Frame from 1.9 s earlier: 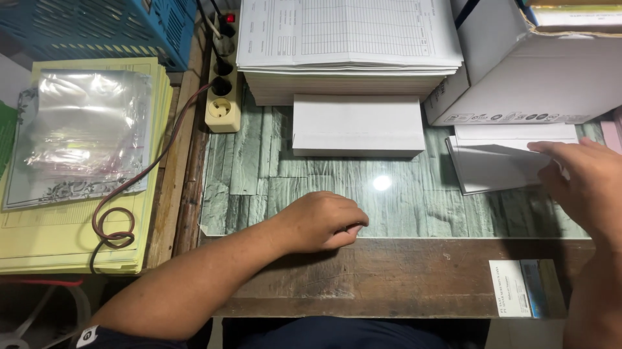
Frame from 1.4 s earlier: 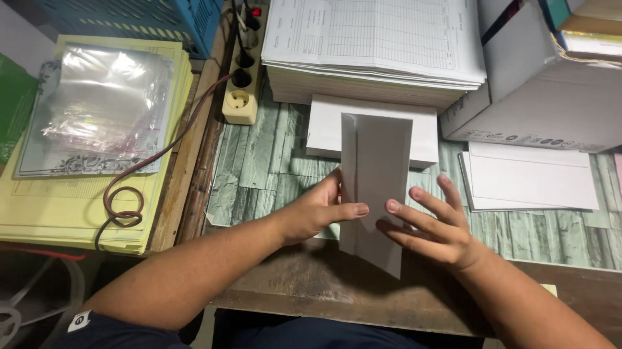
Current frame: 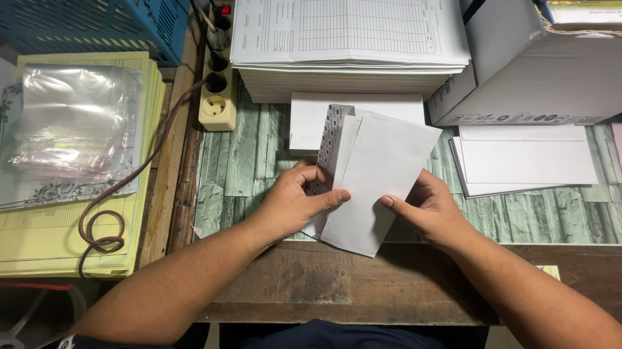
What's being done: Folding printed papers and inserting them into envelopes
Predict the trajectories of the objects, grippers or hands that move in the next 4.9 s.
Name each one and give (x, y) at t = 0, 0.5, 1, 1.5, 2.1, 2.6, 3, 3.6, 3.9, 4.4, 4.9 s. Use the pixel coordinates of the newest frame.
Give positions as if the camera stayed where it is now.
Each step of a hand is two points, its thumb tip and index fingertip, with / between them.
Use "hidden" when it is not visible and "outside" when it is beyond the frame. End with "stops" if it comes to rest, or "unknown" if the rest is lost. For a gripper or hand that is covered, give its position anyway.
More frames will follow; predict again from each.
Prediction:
white envelope: (374, 182) (374, 181) (375, 170) (444, 147) (353, 163) (370, 132) (365, 126) (362, 126) stops
printed paper form: (346, 155) (342, 161) (335, 159) (329, 165) (334, 219) (324, 224) (329, 221) stops
left hand: (346, 198)/(331, 196) (342, 180)/(328, 187) (337, 172)/(323, 180) (309, 157)/(291, 127) (339, 173)/(332, 201) (342, 211)/(335, 193) (338, 205)/(330, 188) (306, 165)/(291, 162) (304, 158)/(287, 142) (300, 155)/(286, 138) (301, 163)/(283, 148)
right hand: (382, 198)/(387, 181) (386, 186)/(392, 165) (390, 187)/(393, 163) (455, 169)/(452, 152) (408, 180)/(411, 140) (416, 161)/(439, 119) (409, 158)/(417, 133) (414, 156)/(434, 135) (412, 158)/(435, 132) (418, 154)/(437, 129) (422, 163)/(436, 131)

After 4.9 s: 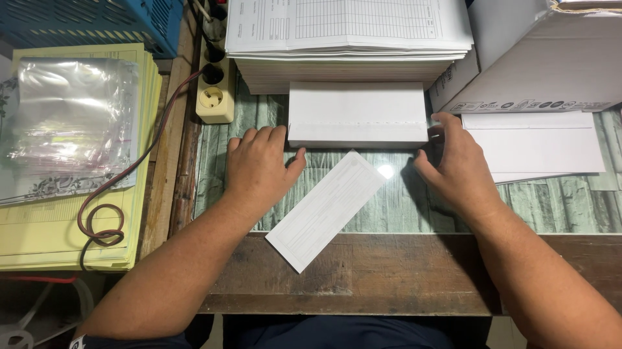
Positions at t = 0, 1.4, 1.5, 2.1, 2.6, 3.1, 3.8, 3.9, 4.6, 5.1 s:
printed paper form: (326, 210) (326, 210) (326, 210) (326, 220) (331, 234) (367, 257) (380, 247) (378, 247) (369, 236) (368, 238)
left hand: (299, 153)/(281, 138) (296, 160)/(280, 158) (313, 172)/(292, 174) (333, 209)/(330, 194) (346, 224)/(340, 220) (353, 228)/(346, 209) (332, 257)/(341, 202) (328, 257)/(340, 202) (365, 273)/(361, 212) (363, 278)/(345, 211)
right hand: (422, 151)/(437, 119) (429, 159)/(436, 143) (429, 163)/(435, 151) (389, 190)/(386, 169) (374, 196)/(366, 170) (431, 214)/(415, 201) (477, 233)/(451, 219) (458, 239)/(442, 215) (364, 267)/(375, 216) (366, 274)/(388, 214)

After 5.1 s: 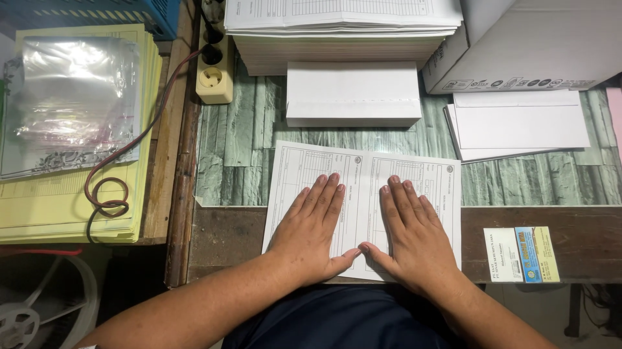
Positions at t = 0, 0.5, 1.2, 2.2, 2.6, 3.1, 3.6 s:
left hand: (360, 251)/(342, 185) (356, 251)/(320, 181) (364, 237)/(350, 167) (348, 228)/(321, 154) (341, 227)/(293, 167) (364, 245)/(353, 197) (357, 258)/(323, 195)
right hand: (362, 246)/(383, 188) (391, 244)/(428, 188) (391, 223)/(396, 179) (385, 219)/(403, 161) (399, 214)/(426, 175) (368, 247)/(385, 197) (372, 252)/(393, 198)

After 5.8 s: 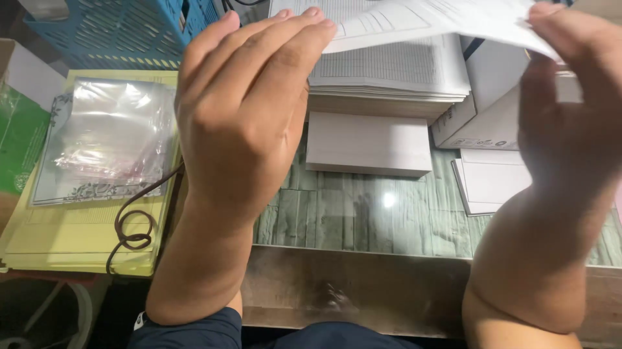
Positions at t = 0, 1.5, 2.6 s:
printed paper form: (428, 21) (368, 35) (368, 34)
left hand: (295, 38)/(326, 31) (359, 114)/(372, 61) (318, 102)/(294, 59)
right hand: (535, 65)/(510, 27) (412, 107)/(384, 65) (404, 112)/(381, 74)

